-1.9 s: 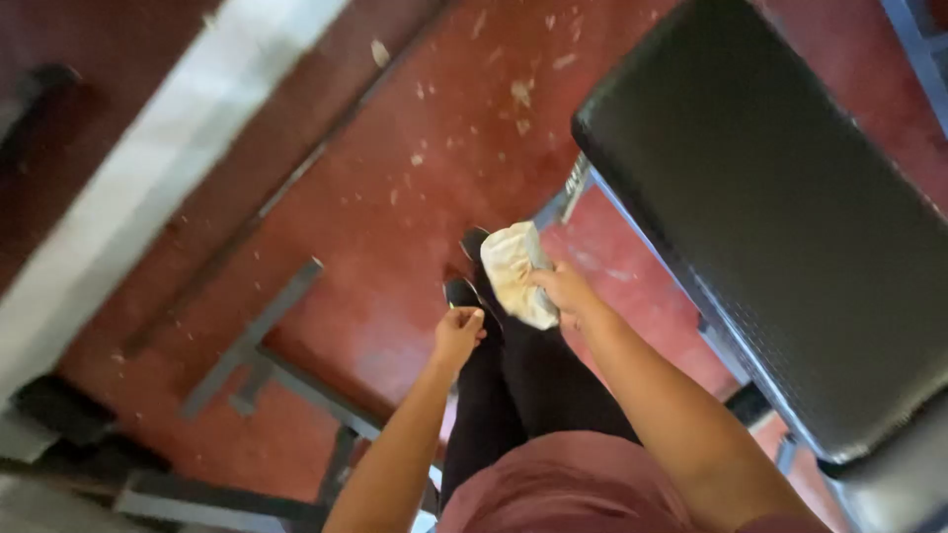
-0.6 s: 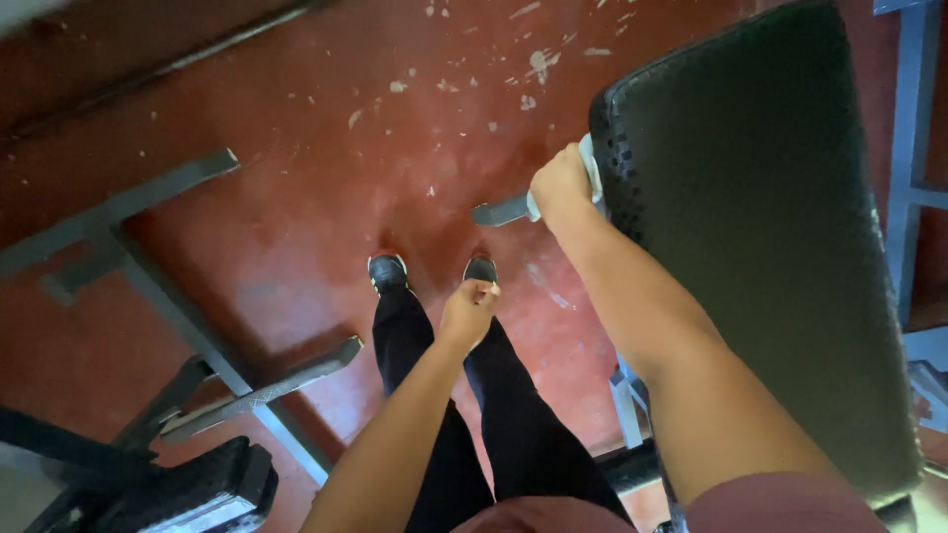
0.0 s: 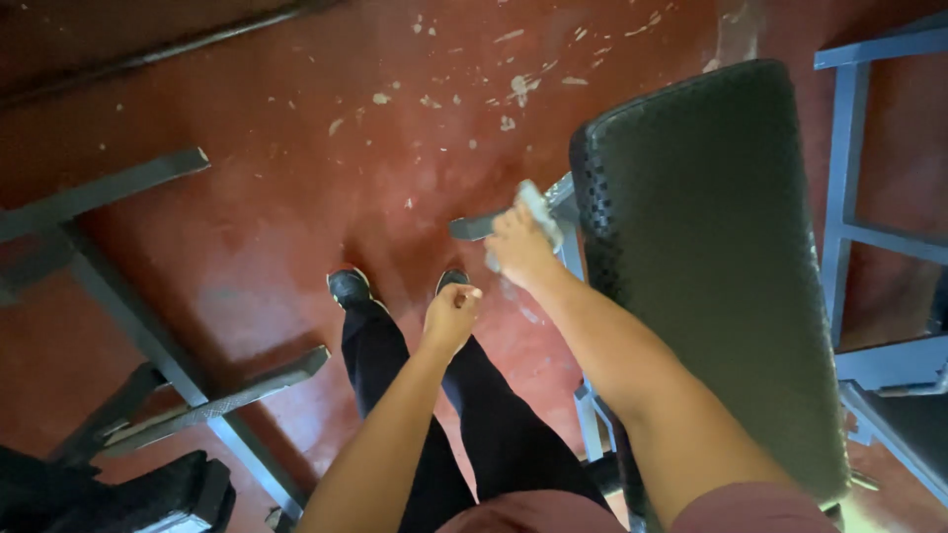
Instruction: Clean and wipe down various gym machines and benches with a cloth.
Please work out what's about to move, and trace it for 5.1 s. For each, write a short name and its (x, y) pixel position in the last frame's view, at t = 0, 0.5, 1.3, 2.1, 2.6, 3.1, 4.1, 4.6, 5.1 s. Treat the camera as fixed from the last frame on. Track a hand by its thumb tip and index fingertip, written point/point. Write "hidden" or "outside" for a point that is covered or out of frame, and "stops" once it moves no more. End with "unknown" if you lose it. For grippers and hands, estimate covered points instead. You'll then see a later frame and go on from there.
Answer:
round pale cleaning cloth: (532, 221) (620, 240) (615, 80) (621, 20) (602, 155) (577, 160) (579, 38) (581, 157) (676, 90)
left hand: (477, 297)/(474, 295) (479, 282)/(477, 280) (545, 200)/(538, 177) (555, 211)/(534, 132) (529, 214)/(523, 113) (544, 136)/(530, 75) (525, 128)/(508, 76) (529, 108)/(519, 74) (520, 113)/(507, 67)
right hand: (493, 246)/(494, 246) (595, 240)/(584, 208) (578, 60)/(591, 42) outside (560, 149)/(568, 105) (537, 149)/(551, 103) (543, 20)/outside (541, 148)/(567, 110) (669, 51)/(717, 23)

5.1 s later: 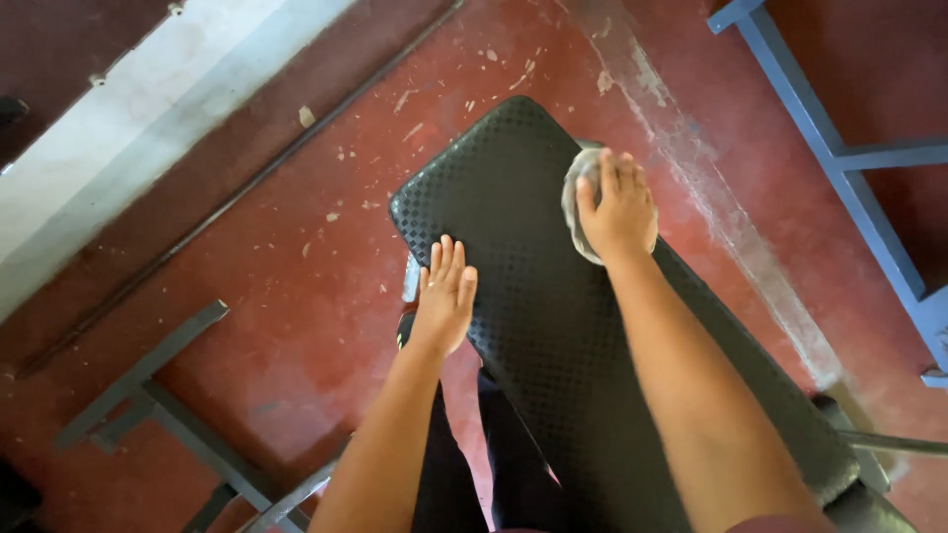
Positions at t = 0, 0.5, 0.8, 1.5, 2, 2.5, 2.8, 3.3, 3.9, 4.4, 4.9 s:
round pale cleaning cloth: (604, 204) (479, 179) (507, 157) (481, 180) (497, 332) (485, 260) (571, 300) (531, 283) (587, 291) (514, 305) (559, 360)
left hand: (471, 271)/(460, 243) (523, 326)/(454, 268) (523, 328)/(452, 271) (503, 339)/(454, 272) (426, 280)/(422, 278) (462, 320)/(444, 291) (444, 299)/(432, 271) (442, 295)/(430, 263) (454, 353)/(412, 279) (442, 352)/(411, 302) (445, 342)/(406, 295)
right hand: (580, 182)/(606, 150) (435, 184)/(441, 156) (494, 131)/(513, 123) (439, 184)/(447, 163) (469, 356)/(449, 332) (444, 270)/(448, 231) (530, 294)/(550, 256) (490, 283)/(501, 247) (551, 274)/(577, 241) (474, 296)/(494, 260) (544, 320)/(582, 315)

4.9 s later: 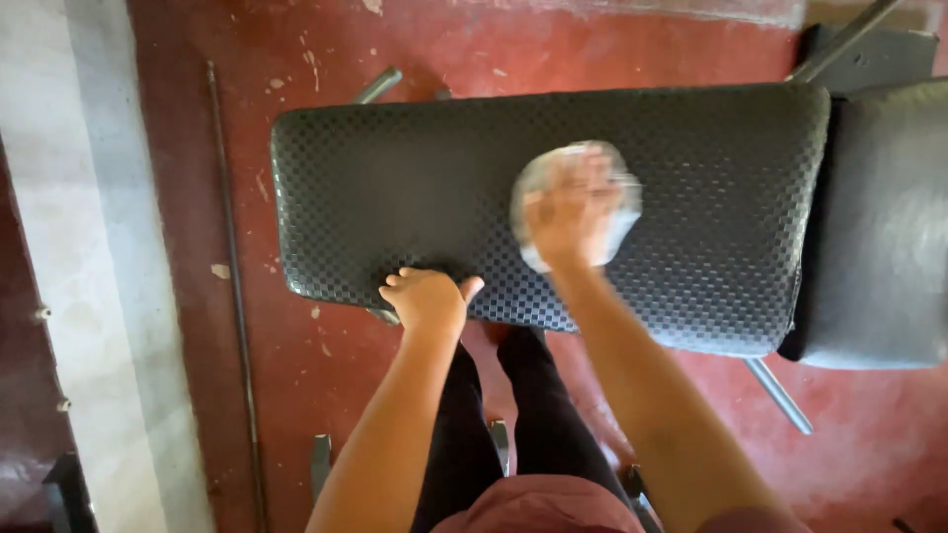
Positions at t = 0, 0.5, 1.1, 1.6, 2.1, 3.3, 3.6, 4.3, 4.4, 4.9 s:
round pale cleaning cloth: (575, 206) (608, 296) (628, 312) (553, 183) (757, 214) (647, 264) (659, 309) (623, 370) (613, 347) (616, 369)
left hand: (470, 278)/(409, 271) (421, 296)/(407, 294) (509, 330)/(500, 246) (523, 335)/(509, 245) (485, 318)/(459, 228) (601, 332)/(581, 295) (597, 341)/(585, 325) (577, 374)/(578, 365) (583, 375)/(584, 366) (575, 377)/(585, 369)
right hand: (533, 185)/(558, 150) (571, 291)/(590, 254) (585, 297)/(608, 266) (509, 195)/(511, 149) (704, 205)/(741, 161) (636, 267)/(629, 234) (652, 327)/(639, 294) (611, 414)/(626, 401) (596, 380)/(615, 367) (604, 410)/(614, 402)

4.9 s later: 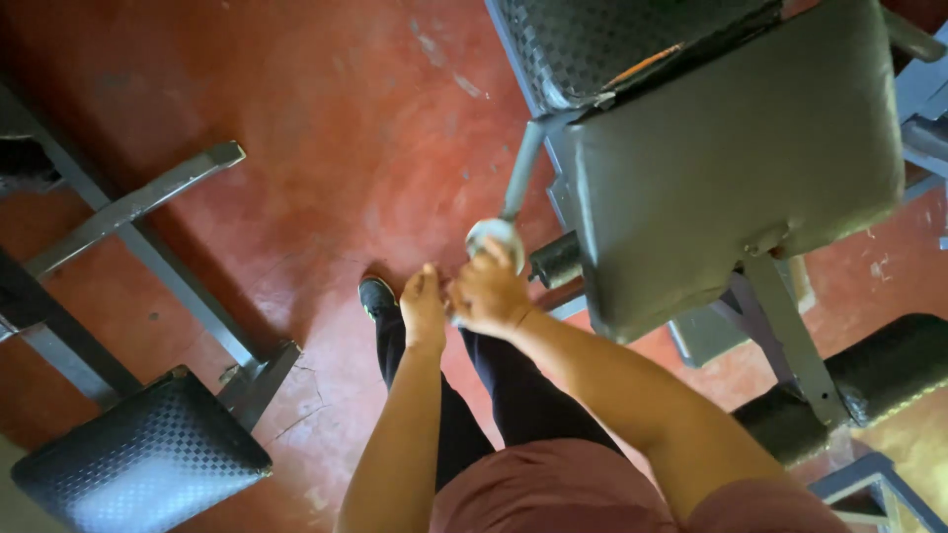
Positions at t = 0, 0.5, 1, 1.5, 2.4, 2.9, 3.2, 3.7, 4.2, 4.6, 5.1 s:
round pale cleaning cloth: (490, 262) (603, 236) (708, 77) (589, 144) (673, 100) (788, 127) (746, 179) (571, 281) (595, 256) (656, 180) (781, 76)
left hand: (430, 265)/(441, 268) (425, 222)/(436, 224) (539, 188)/(531, 160) (537, 146)/(521, 121) (628, 148)/(624, 102) (618, 148)/(613, 106) (612, 149)/(607, 108) (616, 155)/(619, 123) (600, 191)/(600, 147) (621, 186)/(611, 129) (638, 160)/(632, 57)
right hand: (452, 290)/(464, 290) (559, 266)/(575, 272) (649, 84)/(666, 37) (560, 166)/(566, 124) (621, 105)/(638, 59) (761, 108)/(795, 81) (708, 169)/(745, 139) (541, 286)/(544, 256) (559, 256)/(574, 224) (603, 180)/(628, 140) (744, 79)/(768, 43)

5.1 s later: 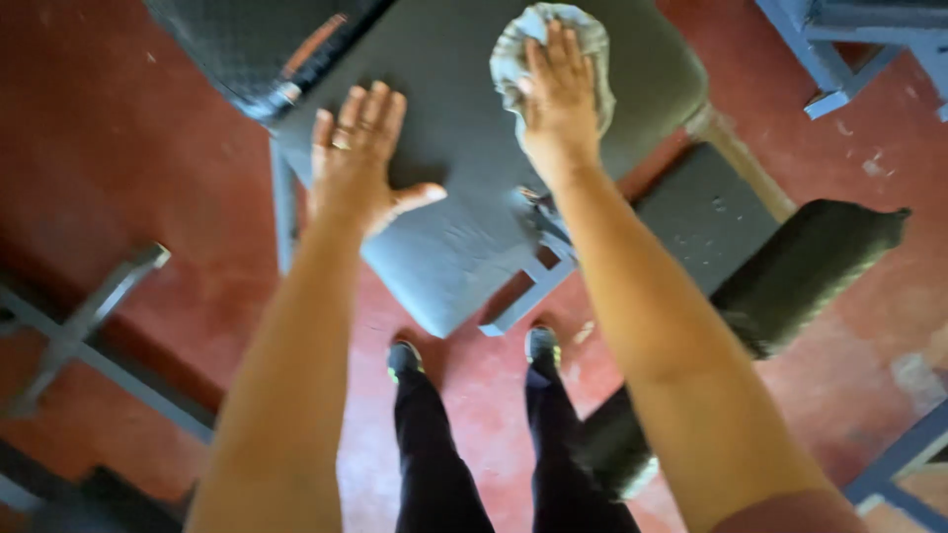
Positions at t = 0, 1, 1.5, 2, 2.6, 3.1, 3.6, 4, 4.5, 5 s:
round pale cleaning cloth: (552, 78) (593, 179) (649, 221) (696, 242) (642, 208) (711, 229) (645, 201) (647, 253) (554, 215) (572, 200)
left hand: (438, 196)/(393, 99) (520, 192)/(493, 143) (613, 278)/(578, 240) (743, 402)/(674, 326) (761, 406)/(685, 340) (759, 417)/(684, 343) (686, 269)/(627, 253) (582, 262)/(596, 227) (597, 234)/(597, 236) (600, 157)/(601, 156)
right hand: (518, 90)/(525, 51) (580, 215)/(556, 180) (662, 264)/(627, 223) (675, 295)/(668, 264) (639, 222)/(631, 173) (700, 272)/(709, 204) (658, 235)/(628, 196) (658, 247)/(631, 209) (673, 165)/(676, 105) (663, 170)/(673, 94)

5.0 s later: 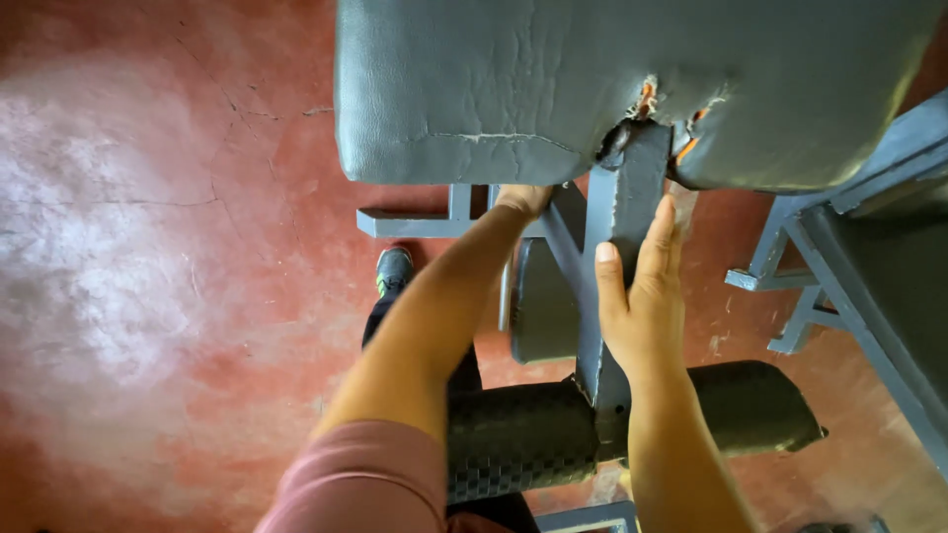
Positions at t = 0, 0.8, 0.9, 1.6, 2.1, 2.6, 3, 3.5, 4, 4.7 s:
round pale cleaning cloth: (501, 196) (559, 204) (554, 201) (551, 178) (540, 155) (533, 180) (575, 300) (581, 406) (544, 408) (517, 416)
left hand: (554, 184)/(552, 183) (564, 218)/(579, 220) (561, 205)/(565, 208) (553, 193)/(545, 187) (546, 175)/(540, 180) (551, 173)/(551, 187) (579, 287)/(591, 310) (544, 390)/(575, 387) (408, 380)/(394, 345) (372, 370)/(392, 333)
right hand: (603, 248)/(669, 195) (598, 242)/(658, 192) (591, 243)/(654, 193) (596, 233)/(651, 178) (600, 231)/(651, 178) (597, 234)/(649, 182) (638, 229)/(651, 186) (681, 392)/(607, 325) (546, 467)/(542, 400) (491, 440)/(491, 410)

